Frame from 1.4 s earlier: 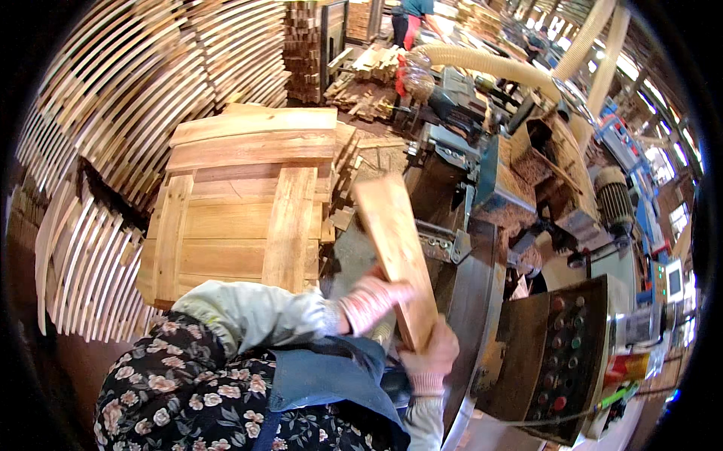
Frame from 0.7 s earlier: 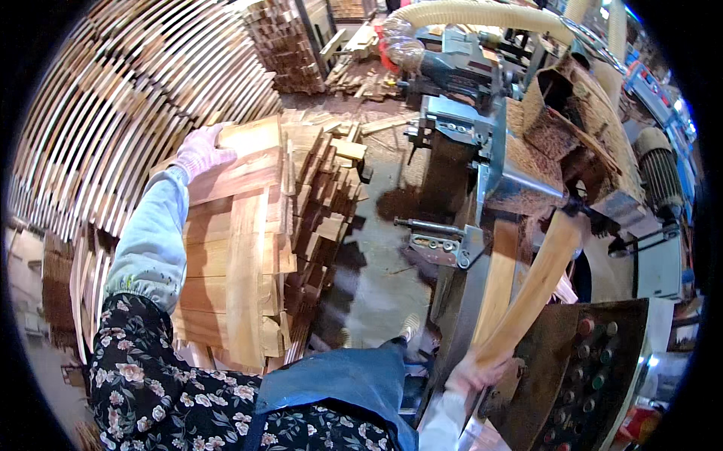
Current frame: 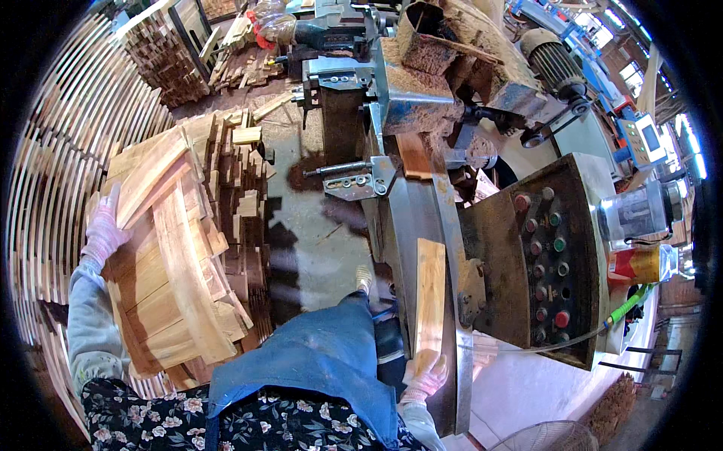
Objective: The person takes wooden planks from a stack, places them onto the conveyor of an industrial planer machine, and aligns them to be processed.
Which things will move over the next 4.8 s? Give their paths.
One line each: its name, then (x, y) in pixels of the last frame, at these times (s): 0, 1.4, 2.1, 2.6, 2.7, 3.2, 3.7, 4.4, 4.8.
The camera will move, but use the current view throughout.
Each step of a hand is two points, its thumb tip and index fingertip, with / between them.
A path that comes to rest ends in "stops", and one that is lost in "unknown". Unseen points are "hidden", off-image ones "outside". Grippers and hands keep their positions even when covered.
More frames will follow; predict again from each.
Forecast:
wooden plank: (156, 189) (418, 205) hidden hidden hidden hidden hidden hidden hidden
wooden plank: (145, 177) (463, 192) (431, 279) (423, 198) (414, 193) (414, 193) hidden hidden hidden
wooden plank: (116, 304) (116, 304) (112, 286) (180, 232) (252, 230) (413, 281) (422, 198) (474, 206) (461, 201)
wooden plank: (186, 271) (177, 242) (111, 270) (189, 225) (261, 229) (422, 274) (488, 142) (515, 201) (495, 196)
left hand: (128, 233)/(114, 182) (189, 235)/(146, 216) (119, 274)/(91, 268) (157, 175)/(162, 158) (226, 145)/(227, 127) (362, 207)/(351, 199) (339, 330)/(336, 332) (375, 370)/(369, 377) (339, 338)/(334, 344)
right hand: (410, 360)/(438, 349) (428, 269)/(460, 266) (420, 340)/(442, 329) (387, 221)/(402, 200) (346, 221)/(357, 185) (411, 349)/(442, 329) (429, 245)/(468, 233) (429, 310)/(464, 277) (432, 305)/(467, 276)

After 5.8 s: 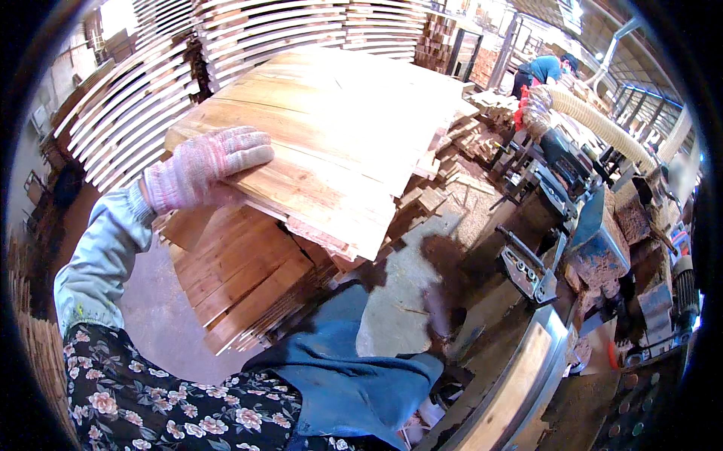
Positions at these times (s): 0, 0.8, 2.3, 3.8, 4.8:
wooden plank: (288, 194) (365, 164) (489, 397) hidden hidden
wooden plank: (299, 158) (377, 150) (505, 406) hidden hidden
wooden plank: hidden hidden (327, 102) (517, 401) hidden
wooden plank: hidden hidden (346, 81) (541, 417) (543, 389)
wooden plank: hidden hidden hidden (368, 55) (355, 66)
left hand: (237, 193)/(273, 149) (340, 158)/(392, 131) (273, 96)/(290, 79) (366, 56)/(359, 41) (296, 101)/(323, 50)
right hand: outside (528, 314)/(556, 275) outside outside (461, 445)/(489, 442)

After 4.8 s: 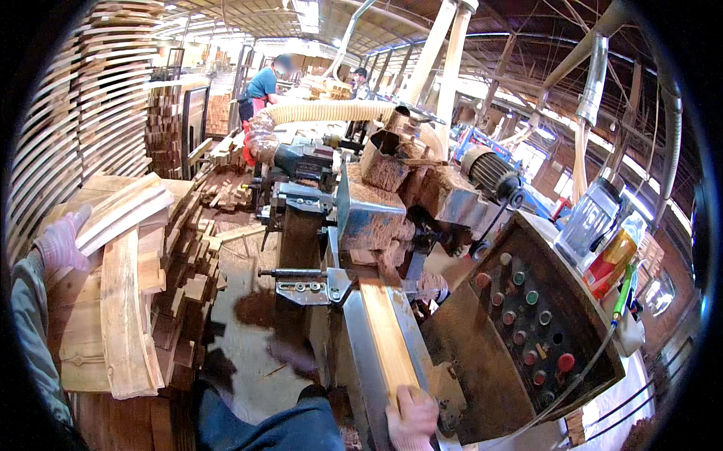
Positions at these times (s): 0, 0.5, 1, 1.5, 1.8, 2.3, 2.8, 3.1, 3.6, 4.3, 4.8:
wooden plank: (387, 338) (360, 285) hidden hidden hidden hidden hidden hidden hidden hidden hidden
wooden plank: (113, 229) (224, 279) (383, 378) (371, 283) hidden hidden hidden hidden hidden hidden hidden
wooden plank: (107, 211) (229, 265) (399, 373) (394, 231) (378, 354) (372, 301) hidden hidden hidden hidden hidden
wooden plank: (32, 256) (32, 256) (32, 256) (38, 279) (41, 289) (47, 324) (322, 335) (393, 370) (366, 278) hidden hidden
wooden plank: (122, 310) (122, 310) (122, 310) (101, 283) (44, 256) (50, 297) (340, 324) (416, 374) (381, 227) (378, 319) (344, 296)
wooden plank: hidden hidden hidden hidden (94, 375) (94, 375) (94, 375) (94, 366) (94, 354) (76, 320) (279, 299)
wooden plank: hidden hidden hidden hidden (86, 328) (86, 328) (86, 328) (86, 328) (86, 328) (72, 300) (287, 282)
left hand: (85, 268)/(82, 207) (221, 297)/(260, 274) (226, 248)/(232, 195) (114, 241)/(109, 212) (46, 269)/(43, 239) (51, 234)/(61, 242) (341, 277)/(323, 252) (197, 374)/(195, 285) (64, 370)/(64, 333) (56, 322)/(65, 275) (312, 328)/(324, 321)
right hand: (386, 410)/(400, 392) (321, 372)/(337, 313) (396, 450)/(436, 426) (380, 315)/(413, 294) (388, 434)/(418, 405) (377, 344)/(385, 326) (353, 424)/(379, 369) outside/(441, 427) (378, 308)/(404, 287) (391, 379)/(395, 357) (351, 410)/(368, 351)

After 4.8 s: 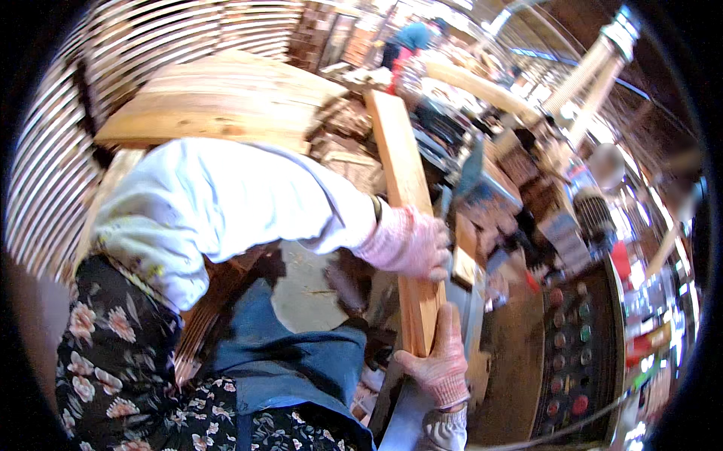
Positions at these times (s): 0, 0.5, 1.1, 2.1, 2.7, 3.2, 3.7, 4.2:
wooden plank: (404, 225) (453, 316) (450, 298) hidden hidden hidden hidden hidden
wooden plank: (416, 214) (505, 310) (462, 273) (463, 240) hidden hidden hidden hidden
wooden plank: (203, 127) (203, 127) (212, 108) (387, 179) (453, 319) hidden hidden hidden
wooden plank: (215, 104) (216, 95) (217, 89) (397, 163) (495, 336) (469, 259) (458, 309) (474, 257)
wooden plank: hidden hidden hidden (231, 89) (265, 95) (243, 93) (243, 100) (383, 186)
wooden plank: hidden hidden hidden (245, 69) (283, 77) (254, 68) (248, 81) (393, 176)
left hand: (422, 264)/(435, 263) (315, 132)/(348, 111) (190, 92)/(207, 78) (405, 217)/(424, 211) (291, 82)/(295, 56) (240, 80)/(238, 53) (201, 114)/(227, 66) (382, 217)/(418, 212)
right hand: (403, 357)/(450, 310) (438, 385)/(476, 381) (433, 355)/(464, 341) (411, 320)/(450, 272) (427, 402)/(465, 404) (425, 343)/(470, 335) (417, 383)/(444, 368) (408, 311)/(456, 271)

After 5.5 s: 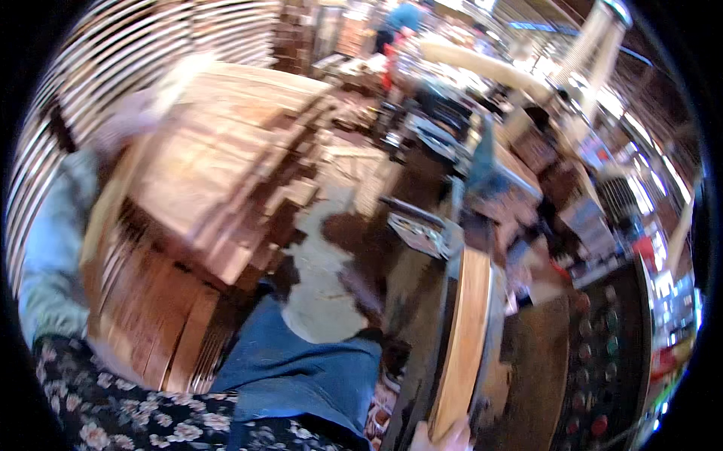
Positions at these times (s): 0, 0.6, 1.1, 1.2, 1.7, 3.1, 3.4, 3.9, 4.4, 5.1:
wooden plank: (454, 344) (474, 266) (485, 225) hidden hidden hidden hidden hidden hidden hidden
wooden plank: (468, 342) (501, 252) (479, 319) (485, 299) (485, 273) hidden hidden hidden hidden hidden
wooden plank: (113, 192) (115, 161) (118, 168) (154, 173) (441, 272) (479, 299) (480, 261) (480, 261) hidden hidden
wooden plank: (127, 180) (124, 160) (130, 168) (167, 174) (454, 277) (557, 229) (513, 247) (475, 329) (472, 258) (472, 258)
wooden plank: hidden (154, 184) (154, 184) (154, 184) (154, 184) (151, 184) (165, 162) (170, 158) (358, 241) (442, 380)
wooden plank: hidden (179, 150) (179, 150) (179, 150) (179, 150) (179, 150) (179, 150) (182, 143) (372, 230) (446, 403)
left hand: (176, 128)/(182, 105) (135, 140)/(132, 119) (146, 101)/(157, 99) (169, 90)/(188, 94) (465, 253)/(457, 226) (121, 169)/(124, 165) (147, 147)/(150, 143) (141, 129)/(150, 127) (367, 230)/(363, 219) (298, 376)/(301, 374)
right hand: (425, 429)/(465, 419) (456, 326)/(497, 319) (438, 392)/(454, 379) (450, 365)/(461, 354) (418, 379)/(459, 342) (482, 328)/(521, 317) (465, 343)/(502, 322) (434, 418)/(447, 403) (419, 337)/(452, 297) outside

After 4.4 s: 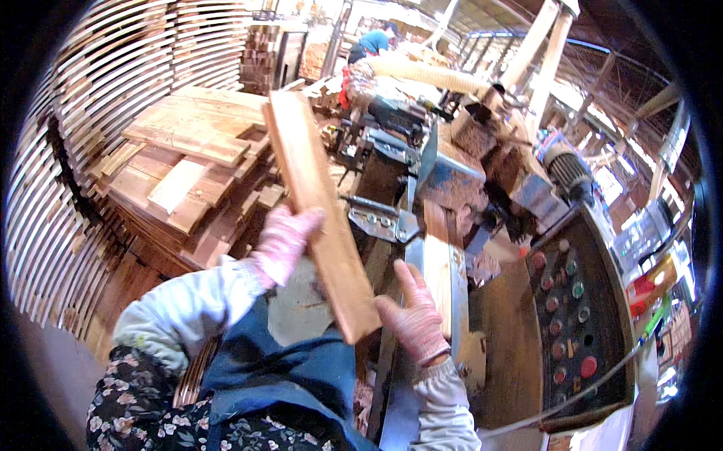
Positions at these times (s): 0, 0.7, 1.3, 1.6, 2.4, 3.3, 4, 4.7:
wooden plank: (313, 220) (413, 354) (419, 220) (407, 220) hidden hidden hidden hidden
wooden plank: (324, 214) (427, 385) (519, 242) (469, 219) (443, 255) hidden hidden hidden
wooden plank: (184, 143) (184, 143) (184, 143) (184, 143) (197, 137) (413, 287) (431, 232) hidden
wooden plank: (194, 124) (194, 124) (194, 124) (194, 124) (209, 121) (425, 286) (468, 205) (430, 266)
pair of wooden planks: (212, 104) (212, 104) (212, 104) (212, 104) (212, 104) (212, 104) (222, 125) (240, 140)
left hand: (319, 210)/(316, 206) (282, 383)/(285, 382) (316, 352)/(315, 354) (339, 269)/(333, 264) (171, 137)/(188, 115) (338, 134)/(352, 115) (226, 117)/(217, 107) (187, 159)/(211, 113)
right hand: (379, 307)/(404, 268) outside/(438, 429) (443, 308)/(480, 296) (431, 304)/(463, 286) (429, 297)/(442, 282) (398, 384)/(436, 360) (431, 273)/(472, 264) (418, 327)/(434, 308)

